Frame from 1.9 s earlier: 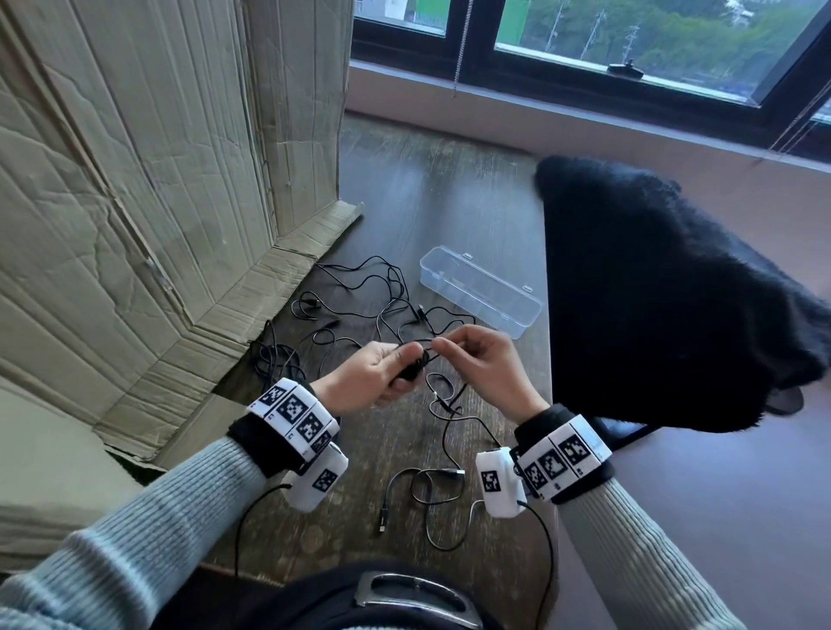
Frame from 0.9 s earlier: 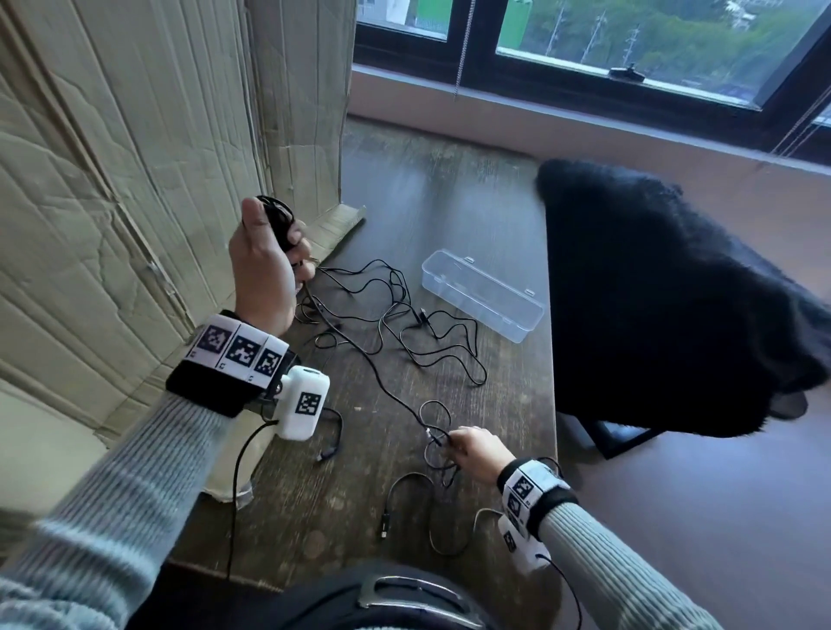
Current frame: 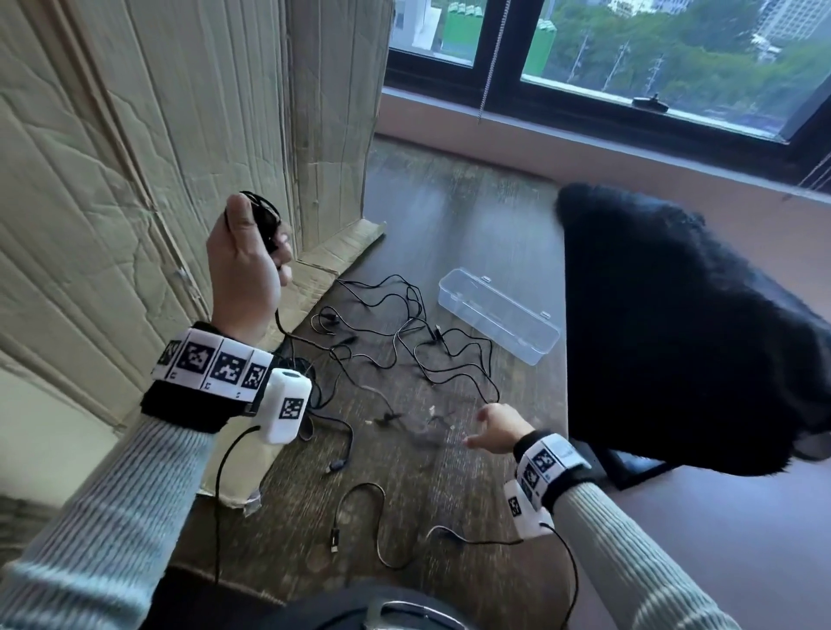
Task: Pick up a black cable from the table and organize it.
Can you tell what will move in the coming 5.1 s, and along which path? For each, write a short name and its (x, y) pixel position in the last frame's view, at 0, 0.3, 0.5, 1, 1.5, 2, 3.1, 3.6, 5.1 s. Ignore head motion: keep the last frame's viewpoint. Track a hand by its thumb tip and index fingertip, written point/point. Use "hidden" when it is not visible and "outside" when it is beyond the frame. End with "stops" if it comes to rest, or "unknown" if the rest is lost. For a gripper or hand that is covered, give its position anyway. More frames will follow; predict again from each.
long black cable: (265, 222) (316, 206) (267, 191) (186, 179) (371, 273) (408, 355) (385, 332) (376, 333) (408, 406)
left hand: (232, 191)/(265, 226) (285, 175)/(319, 213) (228, 160)/(267, 197) (143, 149)/(185, 182) (351, 235)/(381, 263) (419, 306)/(422, 369) (385, 302)/(402, 311) (362, 297)/(390, 318) (427, 353)/(420, 417)
right hand: (465, 438)/(478, 419) (366, 464)/(365, 417) (412, 426)/(419, 437) (509, 392)/(505, 407) (361, 384)/(345, 396) (414, 360)/(403, 359) (433, 371)/(423, 365) (411, 408)/(406, 413) (422, 379)/(411, 393)

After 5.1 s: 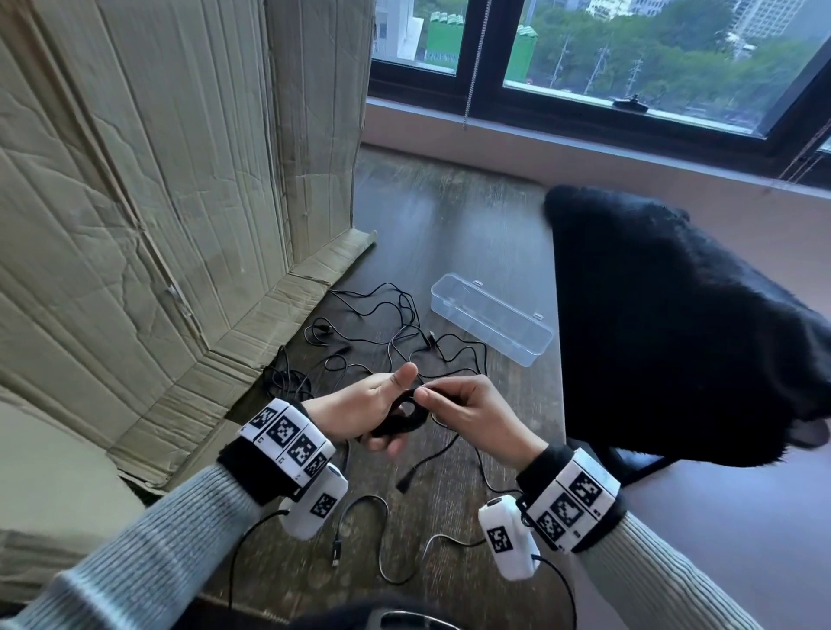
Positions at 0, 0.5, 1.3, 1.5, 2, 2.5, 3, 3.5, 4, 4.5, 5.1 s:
long black cable: (404, 414) (404, 420) (432, 400) (404, 345) (407, 385) (429, 389) (414, 372) (442, 387) (411, 353) (417, 349) (418, 354)
left hand: (420, 360)/(416, 425) (427, 395)/(416, 418) (433, 375)/(430, 404) (401, 323)/(395, 356) (397, 388)/(402, 384) (411, 395)/(411, 394) (395, 364)/(402, 362) (418, 378)/(434, 368) (398, 351)/(409, 357) (404, 350)/(423, 337) (409, 345)/(416, 363)
right hand: (416, 387)/(406, 401) (426, 388)/(412, 392) (441, 353)/(431, 351) (412, 396)/(400, 391) (416, 382)/(412, 383) (439, 366)/(430, 358) (415, 406)/(405, 399) (448, 356)/(451, 345) (426, 382)/(425, 359) (440, 362)/(438, 337) (432, 372)/(428, 358)

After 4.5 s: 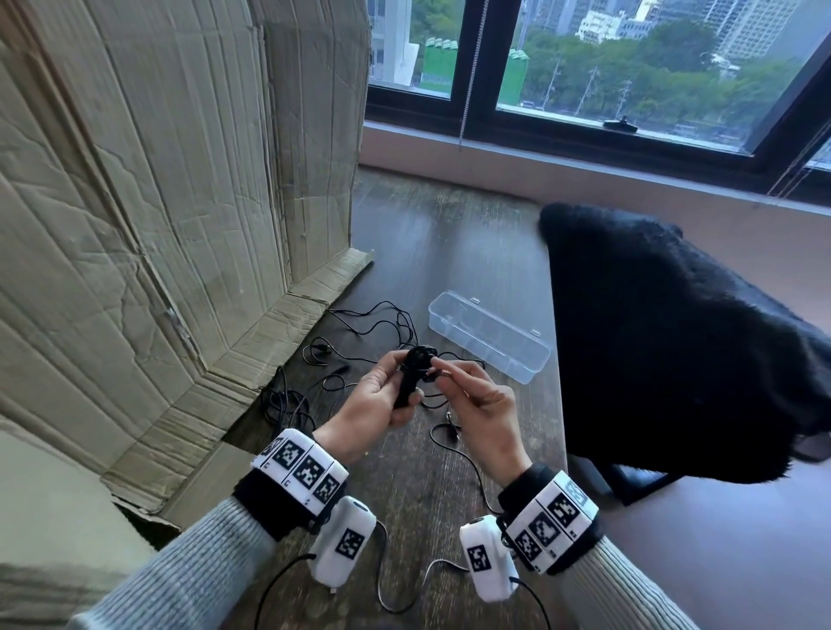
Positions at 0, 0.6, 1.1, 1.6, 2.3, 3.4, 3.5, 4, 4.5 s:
long black cable: (414, 370) (415, 375) (409, 385) (420, 390) (416, 398) (419, 404) (419, 408) (420, 402) (422, 408)
left hand: (401, 371)/(420, 358) (406, 366)/(414, 384) (401, 370)/(416, 387) (415, 385)/(426, 385) (411, 397)/(423, 391) (428, 400)/(421, 395) (426, 388)/(422, 390) (421, 393)/(417, 387) (421, 403)/(422, 389)
right hand: (436, 384)/(434, 358) (429, 393)/(425, 379) (416, 392)/(428, 373) (415, 400)/(429, 404) (414, 395)/(432, 403) (424, 408)/(431, 410) (421, 411)/(431, 416) (430, 398)/(434, 403) (424, 407)/(430, 411)

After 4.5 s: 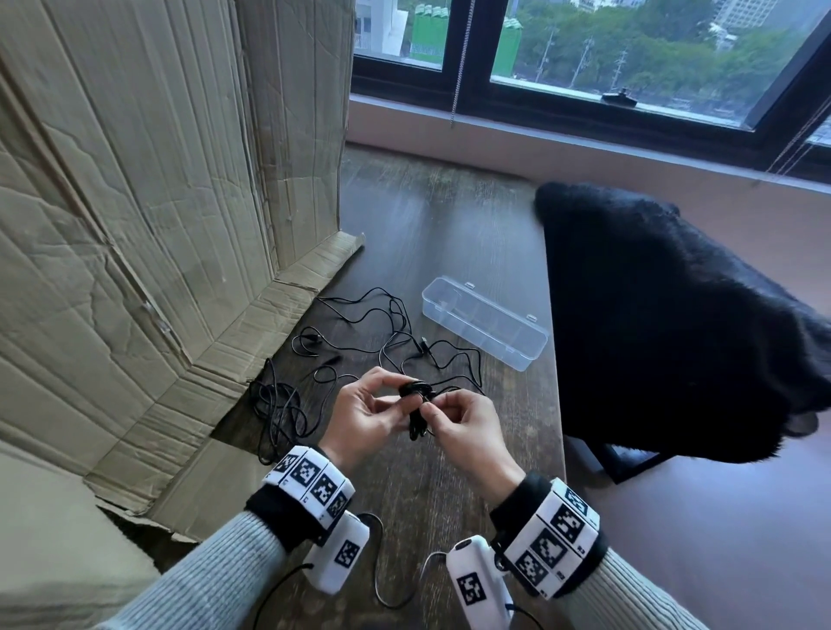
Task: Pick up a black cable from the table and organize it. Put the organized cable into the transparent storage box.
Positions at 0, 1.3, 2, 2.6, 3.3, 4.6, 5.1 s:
long black cable: (417, 405) (438, 414) (436, 414) (545, 330) (519, 340) (532, 361) (532, 361)
short black cable: (434, 555) (434, 555) (434, 555) (434, 555) (434, 555) (487, 498) (514, 422)
left hand: (416, 400)/(416, 386) (431, 397)/(441, 377) (416, 415)/(423, 402) (329, 497)/(337, 476) (329, 497)/(338, 475) (381, 493)/(380, 437) (400, 455)/(398, 454)
right hand: (419, 403)/(425, 408) (442, 392)/(444, 390) (431, 417)/(430, 402) (534, 332)/(538, 339) (519, 343)/(517, 347) (477, 495)/(474, 491) (582, 425)/(574, 408)

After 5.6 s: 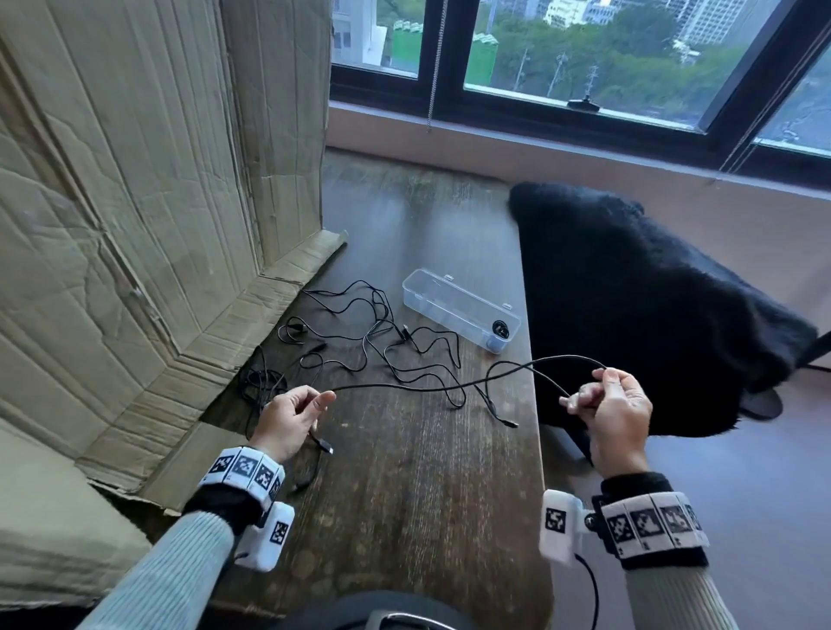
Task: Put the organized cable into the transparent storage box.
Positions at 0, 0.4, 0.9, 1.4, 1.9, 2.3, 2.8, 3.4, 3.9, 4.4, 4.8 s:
short black cable: (506, 372) (493, 346) (511, 349) (440, 329) (429, 306) (394, 322) (391, 368) (418, 331) (383, 338) (390, 347) (426, 370)
left hand: (330, 391)/(320, 412) (359, 371)/(355, 353) (348, 391)/(348, 394) (396, 347)/(400, 342) (369, 297)/(382, 315) (348, 290)/(372, 300) (352, 288)/(367, 306) (419, 340)/(424, 361) (356, 315)/(381, 319) (389, 315)/(403, 348) (426, 338)/(414, 408)
right hand: (608, 372)/(594, 374) (575, 346)/(564, 345) (604, 338)/(591, 340) (459, 346)/(444, 339) (444, 335)/(436, 338) (410, 368)/(399, 369) (426, 377)/(422, 382) (445, 339)/(456, 340) (410, 394)/(391, 366) (405, 417)/(395, 416) (414, 399)/(438, 386)

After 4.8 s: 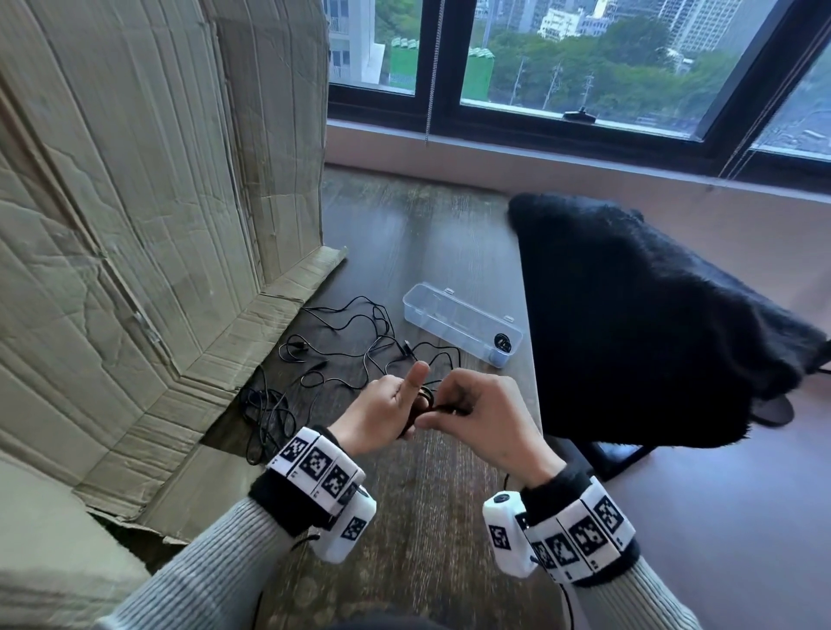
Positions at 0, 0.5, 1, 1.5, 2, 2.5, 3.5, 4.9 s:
short black cable: (421, 407) (431, 432) (430, 406) (421, 418) (420, 396) (400, 391) (393, 372) (389, 376)
left hand: (425, 360)/(415, 430) (457, 453)/(440, 453) (438, 406)/(442, 410) (452, 392)/(452, 418) (438, 356)/(440, 391) (405, 338)/(410, 378) (372, 340)/(396, 338) (396, 345)/(415, 357)
right hand: (414, 422)/(439, 408) (431, 409)/(432, 405) (442, 397)/(440, 388) (439, 392)/(432, 378) (460, 357)/(461, 364) (459, 342)/(462, 347) (420, 396)/(415, 385) (455, 376)/(450, 373)

